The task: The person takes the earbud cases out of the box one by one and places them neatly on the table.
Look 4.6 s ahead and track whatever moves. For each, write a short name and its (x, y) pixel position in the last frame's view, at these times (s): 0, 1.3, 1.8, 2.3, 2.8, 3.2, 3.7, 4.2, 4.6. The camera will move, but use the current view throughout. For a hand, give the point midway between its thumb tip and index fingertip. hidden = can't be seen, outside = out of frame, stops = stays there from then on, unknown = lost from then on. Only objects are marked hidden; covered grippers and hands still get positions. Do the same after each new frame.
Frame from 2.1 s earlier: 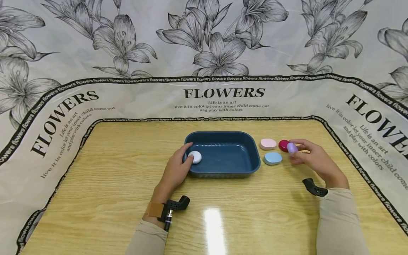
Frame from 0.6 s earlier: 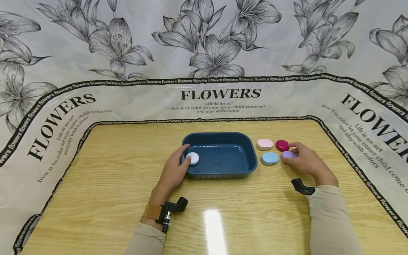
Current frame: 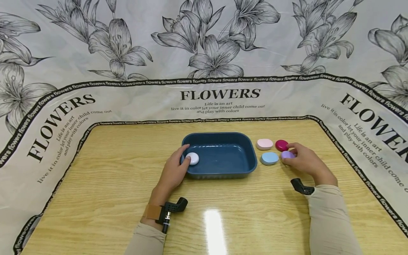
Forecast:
right hand: (289, 152) (289, 152) (292, 149) (292, 143) (283, 140) (274, 142) (260, 144) (248, 148) (237, 146)

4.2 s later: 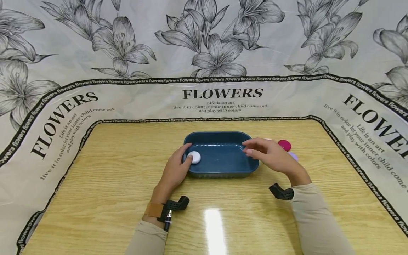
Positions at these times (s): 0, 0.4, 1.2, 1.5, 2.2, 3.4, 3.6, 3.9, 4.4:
right hand: (251, 148) (240, 146) (225, 148) (218, 149) (205, 152) (198, 155) (198, 156) (200, 158) (204, 155)

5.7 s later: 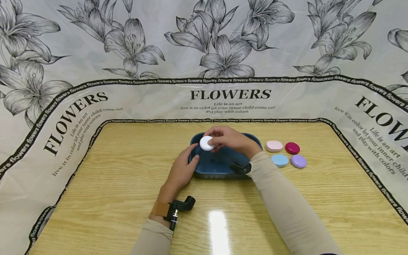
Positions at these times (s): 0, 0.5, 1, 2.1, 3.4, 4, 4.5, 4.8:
white earbud case: (207, 143) (215, 144) (224, 143) (235, 145) (255, 148) (278, 148) (288, 154) (296, 155)
right hand: (212, 140) (220, 141) (229, 139) (241, 141) (263, 144) (285, 144) (295, 150) (303, 151)

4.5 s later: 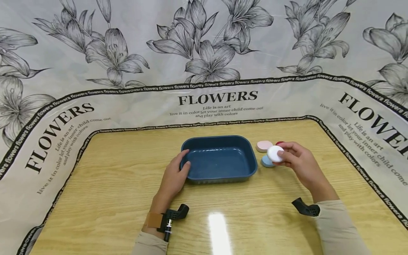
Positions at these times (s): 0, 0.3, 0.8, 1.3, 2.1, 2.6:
white earbud case: (276, 154) (284, 154) (296, 163) (296, 172) (298, 174) (298, 176)
right hand: (283, 149) (291, 150) (302, 157) (302, 167) (303, 169) (305, 168)

